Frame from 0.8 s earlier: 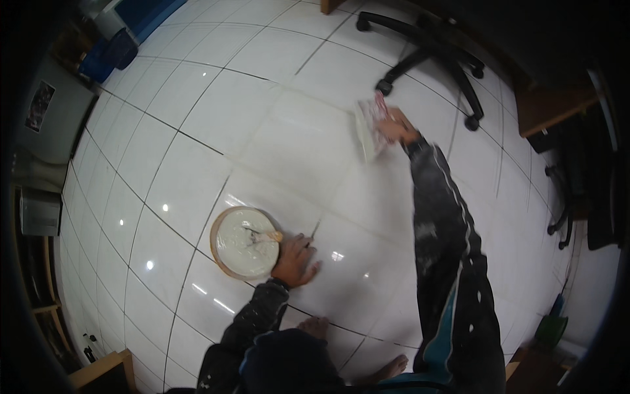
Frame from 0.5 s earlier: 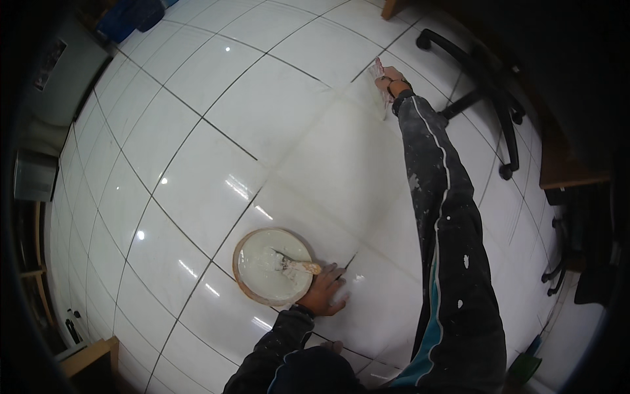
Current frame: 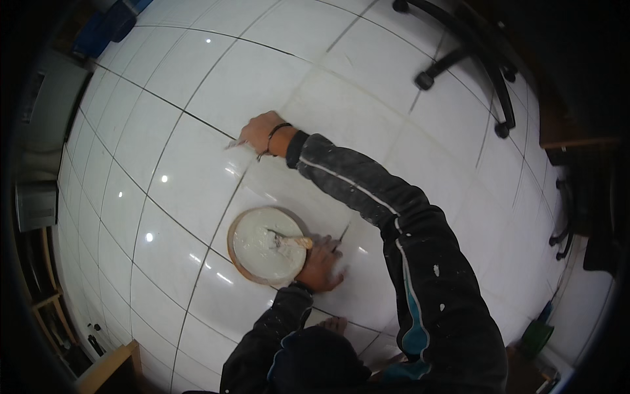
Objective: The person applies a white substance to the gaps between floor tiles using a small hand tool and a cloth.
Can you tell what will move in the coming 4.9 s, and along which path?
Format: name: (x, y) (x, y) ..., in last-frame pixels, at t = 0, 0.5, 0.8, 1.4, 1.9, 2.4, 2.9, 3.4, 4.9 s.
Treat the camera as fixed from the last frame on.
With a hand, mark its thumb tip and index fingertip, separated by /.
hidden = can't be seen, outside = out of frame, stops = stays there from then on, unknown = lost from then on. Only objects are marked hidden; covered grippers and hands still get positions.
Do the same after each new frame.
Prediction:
flat red-and-white grout scraper: (239, 143) (344, 217) (402, 269) (377, 358) (444, 332) (447, 329) (438, 340) (431, 327) (462, 347)
left hand: (342, 269)/(340, 255) (290, 273)/(288, 266) (298, 297)/(295, 285) (401, 284)/(407, 272) (347, 314)/(347, 298) (345, 342)/(320, 321) (323, 364)/(291, 344) (303, 370)/(276, 347) (309, 371)/(284, 345)
right hand: (259, 139)/(251, 133) (360, 212)/(344, 215) (413, 269)/(401, 269) (374, 367)/(373, 363) (434, 340)/(445, 331) (444, 335)/(449, 325) (430, 348)/(433, 340) (429, 333)/(437, 322) (455, 353)/(463, 344)

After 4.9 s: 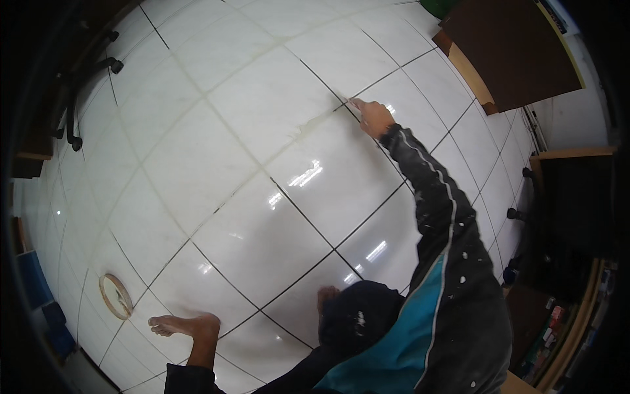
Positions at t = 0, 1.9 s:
flat red-and-white grout scraper: (352, 109) (302, 125)
left hand: (156, 327)/(160, 325) (152, 314)/(158, 322)
right hand: (361, 122)/(347, 106) (320, 137)/(301, 112)

